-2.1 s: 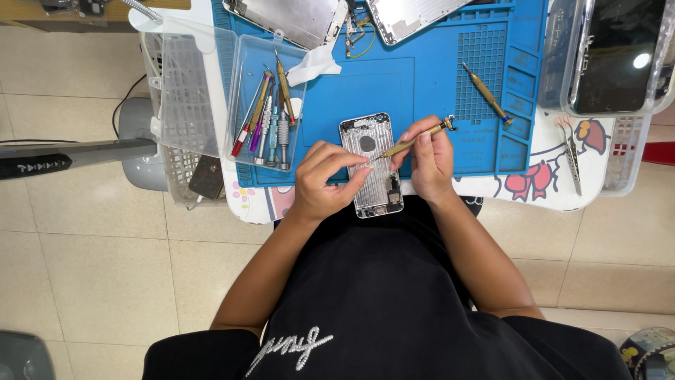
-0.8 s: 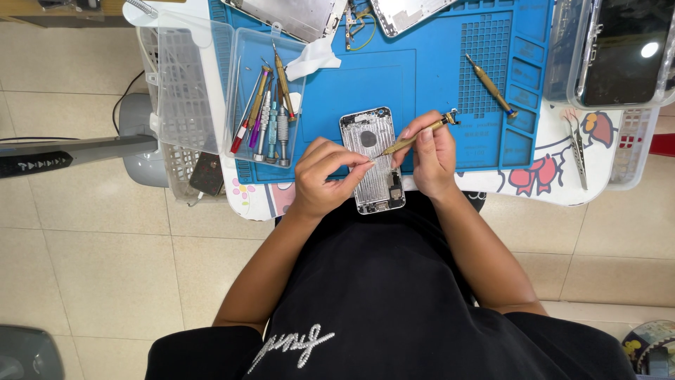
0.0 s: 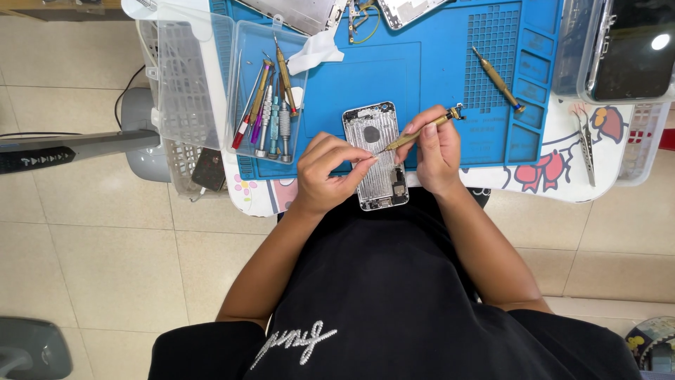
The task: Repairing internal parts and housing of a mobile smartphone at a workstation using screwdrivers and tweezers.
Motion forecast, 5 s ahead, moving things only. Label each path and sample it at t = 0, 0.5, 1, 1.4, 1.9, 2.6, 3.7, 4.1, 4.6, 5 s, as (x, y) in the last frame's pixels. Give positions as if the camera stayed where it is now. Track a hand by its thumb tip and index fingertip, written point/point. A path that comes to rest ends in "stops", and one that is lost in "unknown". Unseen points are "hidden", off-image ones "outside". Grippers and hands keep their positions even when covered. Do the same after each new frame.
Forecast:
gold precision screwdriver: (419, 133) (418, 133) (420, 132) (425, 120) (403, 112) (385, 110) (362, 114) (352, 121) (353, 122) (359, 120)
left hand: (372, 157)/(366, 155) (373, 157)/(366, 155) (366, 168)/(360, 155) (344, 160)/(341, 140) (358, 161)/(343, 123) (357, 159)/(340, 121) (354, 158)/(337, 121) stops
right hand: (431, 126)/(413, 129) (431, 125)/(414, 129) (433, 123)/(416, 127) (424, 120)/(421, 116) (399, 109)/(394, 111) (377, 107)/(376, 107) (350, 113)/(352, 112) (344, 126)/(336, 113) (346, 129)/(354, 117) (350, 126)/(355, 112)

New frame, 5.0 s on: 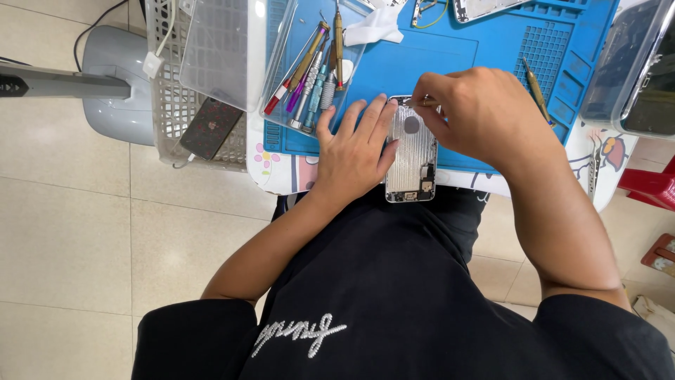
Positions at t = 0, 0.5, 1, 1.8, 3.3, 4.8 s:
gold precision screwdriver: (426, 102) (427, 101) (427, 100) (433, 99) (559, 99) (542, 99)
left hand: (395, 141)/(390, 101) (394, 142)/(390, 102) (395, 140)/(391, 103) (395, 142)/(392, 102) (406, 144)/(409, 122) (405, 146)/(410, 130)
right hand: (415, 107)/(423, 93) (414, 108)/(430, 87) (409, 107)/(433, 93) (414, 99)/(431, 97) (574, 100)/(555, 90) (546, 96)/(536, 91)

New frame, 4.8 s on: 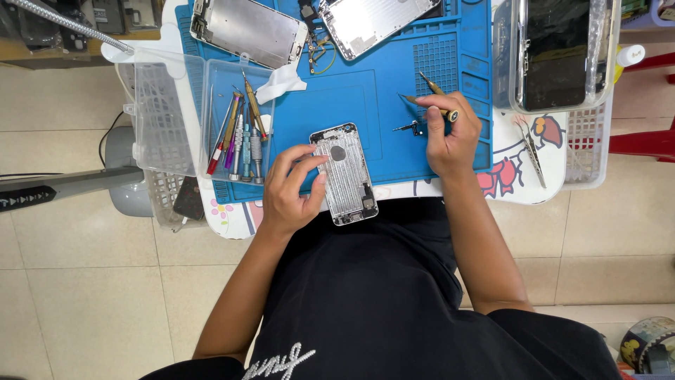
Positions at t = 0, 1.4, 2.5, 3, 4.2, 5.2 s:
gold precision screwdriver: (430, 107) (369, 160) stops
left hand: (322, 173)/(322, 159) (329, 177)/(321, 172) (335, 179)/(325, 176) stops
right hand: (430, 103)/(423, 101) (378, 157)/(370, 158) stops

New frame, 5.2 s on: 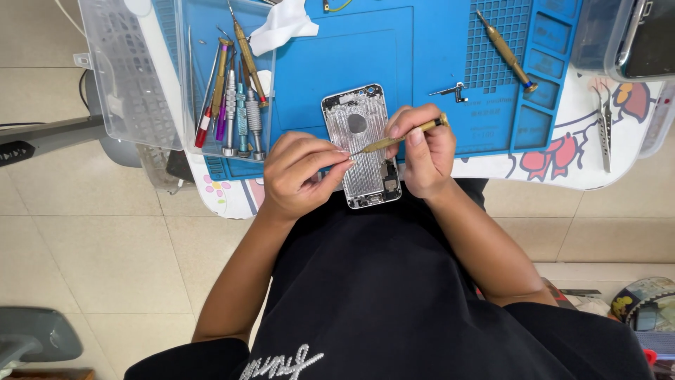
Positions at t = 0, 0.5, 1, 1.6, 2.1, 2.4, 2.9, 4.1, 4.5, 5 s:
gold precision screwdriver: (401, 137) (393, 111) (379, 109) (382, 109) (351, 99) hidden hidden (379, 98) (431, 67) (424, 66)
left hand: (353, 160)/(345, 156) (358, 167)/(353, 163) (359, 171)/(356, 164) (357, 173)/(354, 167) (352, 174)/(347, 169) (353, 175)/(347, 168) (354, 175)/(349, 168) (354, 175)/(352, 170) (355, 172)/(350, 169) (354, 169)/(348, 166)
right hand: (412, 131)/(399, 131) (398, 111)/(392, 102) (372, 109)/(373, 106) (371, 104)/(370, 105) (336, 104)/(344, 94) (342, 112)/(314, 101) (339, 124)/(326, 99) (367, 104)/(363, 87) (415, 62)/(420, 52) (412, 86)/(392, 66)

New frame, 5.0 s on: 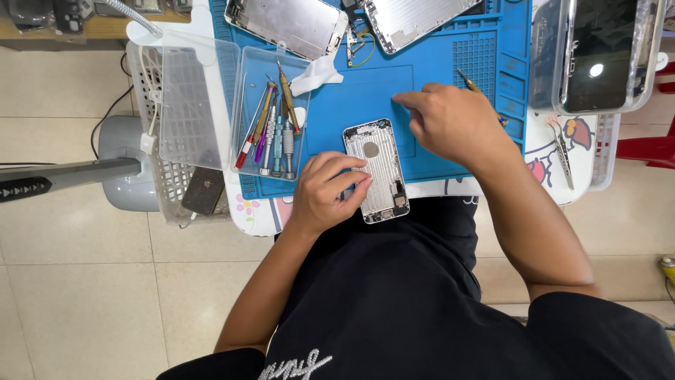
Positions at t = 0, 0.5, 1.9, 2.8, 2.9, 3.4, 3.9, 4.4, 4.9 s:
gold precision screwdriver: (425, 97) (419, 95) (378, 115) (364, 130) (360, 129) (355, 131) (356, 128) stops
right hand: (414, 112)/(398, 98) (413, 104)/(414, 82) (358, 114)/(357, 123) (346, 126)/(345, 126) (342, 131)/(338, 122) (337, 138)/(355, 128) (338, 133)/(355, 122) (345, 135)/(350, 112) (348, 132)/(346, 102)

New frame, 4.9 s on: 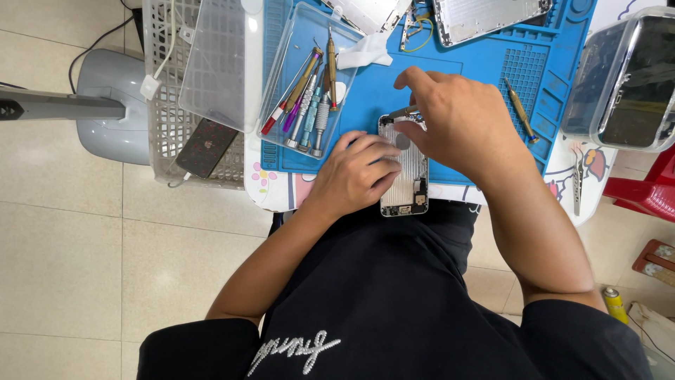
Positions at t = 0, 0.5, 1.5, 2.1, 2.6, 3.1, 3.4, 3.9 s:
gold precision screwdriver: (406, 112) (406, 111) (473, 94) (491, 130) (468, 153) stops
silver phone housing with internal parts: (403, 165) (402, 165) (403, 163) (404, 152) (412, 153) stops
left hand: (396, 173)/(394, 169) (397, 173)/(394, 168) (397, 174)/(394, 171) (404, 158)/(401, 154) (419, 152)/(415, 147) (433, 142)/(432, 133) stops
right hand: (398, 119)/(404, 87) (396, 118)/(400, 87) (462, 99)/(463, 85) (496, 132)/(491, 121) (482, 145)/(471, 145) (483, 146)/(470, 148) stops

